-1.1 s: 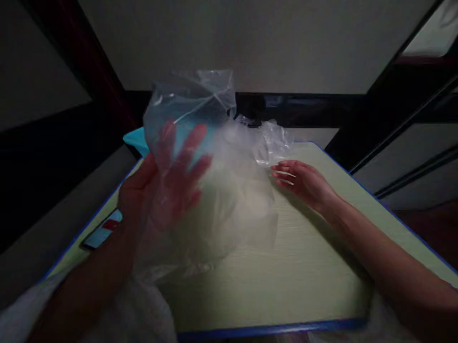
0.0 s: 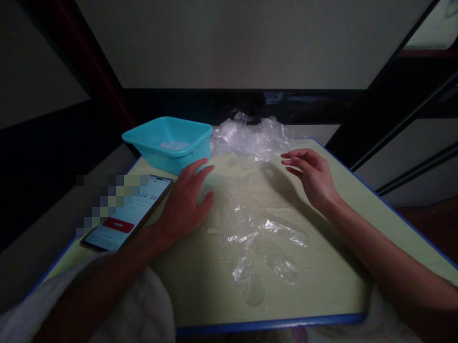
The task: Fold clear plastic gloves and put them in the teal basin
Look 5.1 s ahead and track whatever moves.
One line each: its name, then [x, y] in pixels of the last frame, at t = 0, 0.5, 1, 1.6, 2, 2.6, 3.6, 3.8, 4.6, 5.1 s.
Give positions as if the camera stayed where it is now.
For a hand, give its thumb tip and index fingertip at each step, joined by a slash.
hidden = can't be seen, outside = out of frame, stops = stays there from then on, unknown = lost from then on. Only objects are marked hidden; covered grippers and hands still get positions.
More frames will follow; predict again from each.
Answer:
clear plastic glove: [247, 224] [243, 221] [245, 219] [248, 218] [247, 217] [246, 219] [259, 239] stops
left hand: [211, 192]/[214, 171] [236, 236]/[248, 213] [242, 227]/[244, 202] [250, 219]/[249, 198] [260, 214]/[258, 193] [235, 203]/[237, 187] [239, 214]/[239, 192] [240, 214]/[240, 192] [240, 214]/[239, 192] [251, 211]/[249, 190]
right hand: [289, 158]/[290, 157] [270, 179]/[260, 176] [254, 208]/[257, 184] [256, 203]/[258, 181] [257, 204]/[256, 185] [257, 204]/[257, 184] [256, 197]/[253, 178] [255, 198]/[254, 179] [247, 203]/[249, 183] [247, 206]/[244, 188]

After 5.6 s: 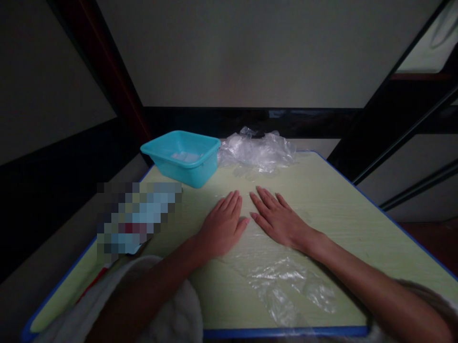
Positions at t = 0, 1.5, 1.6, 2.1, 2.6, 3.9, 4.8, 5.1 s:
clear plastic glove: [263, 250] [254, 218] [253, 216] [254, 214] [254, 214] [254, 217] [263, 236] [263, 235]
left hand: [246, 218]/[242, 200] [244, 222]/[244, 200] [242, 220]/[242, 199] [258, 229]/[258, 202] [259, 233]/[253, 207] [250, 236]/[259, 219] [263, 239]/[263, 217] [244, 220]/[246, 202]

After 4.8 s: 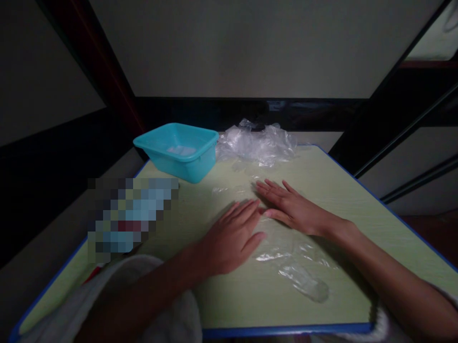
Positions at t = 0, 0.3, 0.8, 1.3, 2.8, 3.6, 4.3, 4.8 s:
clear plastic glove: [263, 232] [263, 231] [264, 232] [263, 230] [265, 232] [264, 230] [259, 222] [261, 221]
left hand: [263, 235]/[263, 212] [243, 216]/[245, 197] [244, 219]/[244, 197] [240, 212]/[240, 197] [235, 207]/[233, 197] [238, 211]/[239, 191] [236, 209]/[235, 189] [253, 228]/[267, 217]

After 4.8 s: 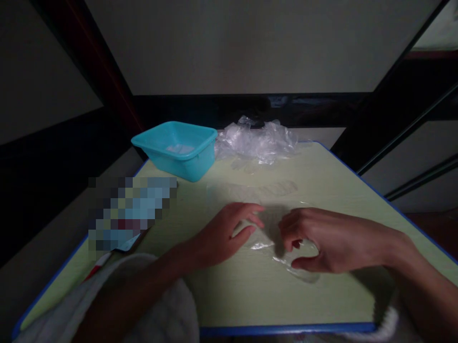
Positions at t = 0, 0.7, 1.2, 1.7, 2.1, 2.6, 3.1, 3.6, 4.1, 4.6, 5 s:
clear plastic glove: [259, 219] [263, 213] [266, 210] [254, 206] [252, 203] [252, 202] [252, 204] [253, 205] [251, 208] [254, 226] [258, 228]
left hand: [251, 226]/[265, 215] [257, 233]/[268, 227] [253, 234]/[263, 237] [247, 240]/[262, 238] [246, 240]/[261, 238] [248, 247]/[275, 239] [246, 250]/[272, 243] [244, 236]/[265, 231] [247, 240]/[265, 233] [283, 309]/[294, 271] [277, 282]/[286, 256]
right hand: [293, 261]/[288, 259] [313, 275]/[310, 277] [315, 274]/[314, 280] [319, 257]/[307, 267] [282, 207]/[282, 216] [276, 202]/[269, 202] [271, 198]/[268, 197] [279, 194]/[272, 188] [275, 195]/[265, 188] [267, 209]/[248, 198] [267, 206]/[251, 194]

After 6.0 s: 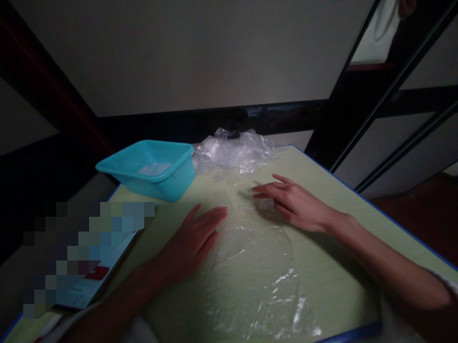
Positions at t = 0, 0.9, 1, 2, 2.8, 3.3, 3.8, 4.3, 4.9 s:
clear plastic glove: [252, 257] [249, 255] [249, 256] [244, 250] [246, 245] [247, 243] [246, 241] [247, 243] [243, 242]
left hand: [215, 231]/[228, 215] [215, 231]/[225, 227] [216, 232]/[226, 231] [216, 238]/[225, 241] [203, 248]/[224, 246] [204, 277]/[231, 245] [223, 290]/[232, 248] [227, 258]/[239, 256] [229, 260]/[239, 262]
right hand: [278, 205]/[250, 194] [287, 298]/[291, 287] [306, 334]/[296, 307] [314, 291]/[310, 296] [317, 285]/[324, 284] [308, 267]/[317, 265] [315, 259]/[319, 253] [314, 271]/[302, 261] [271, 287]/[241, 235]

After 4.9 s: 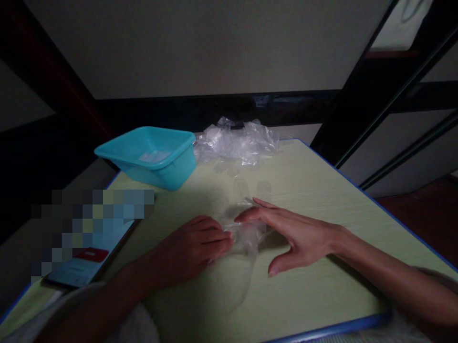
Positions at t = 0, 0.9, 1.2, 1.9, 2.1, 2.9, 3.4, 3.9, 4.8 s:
clear plastic glove: [242, 233] [245, 221] [244, 209] [244, 205] [245, 204] [246, 204] [246, 207] [245, 207] [248, 204]
left hand: [226, 250]/[236, 252] [224, 245]/[234, 245] [221, 239]/[235, 243] [221, 211]/[216, 191] [222, 211]/[211, 188] [221, 222]/[197, 186] [222, 225]/[199, 187] [215, 210]/[209, 191] [215, 213]/[216, 190]
right hand: [267, 278]/[240, 226] [283, 236]/[281, 239] [279, 230]/[274, 237] [264, 196]/[269, 195] [271, 208]/[269, 185] [275, 209]/[267, 186] [272, 210]/[266, 190] [268, 195]/[272, 178] [268, 186]/[269, 172]

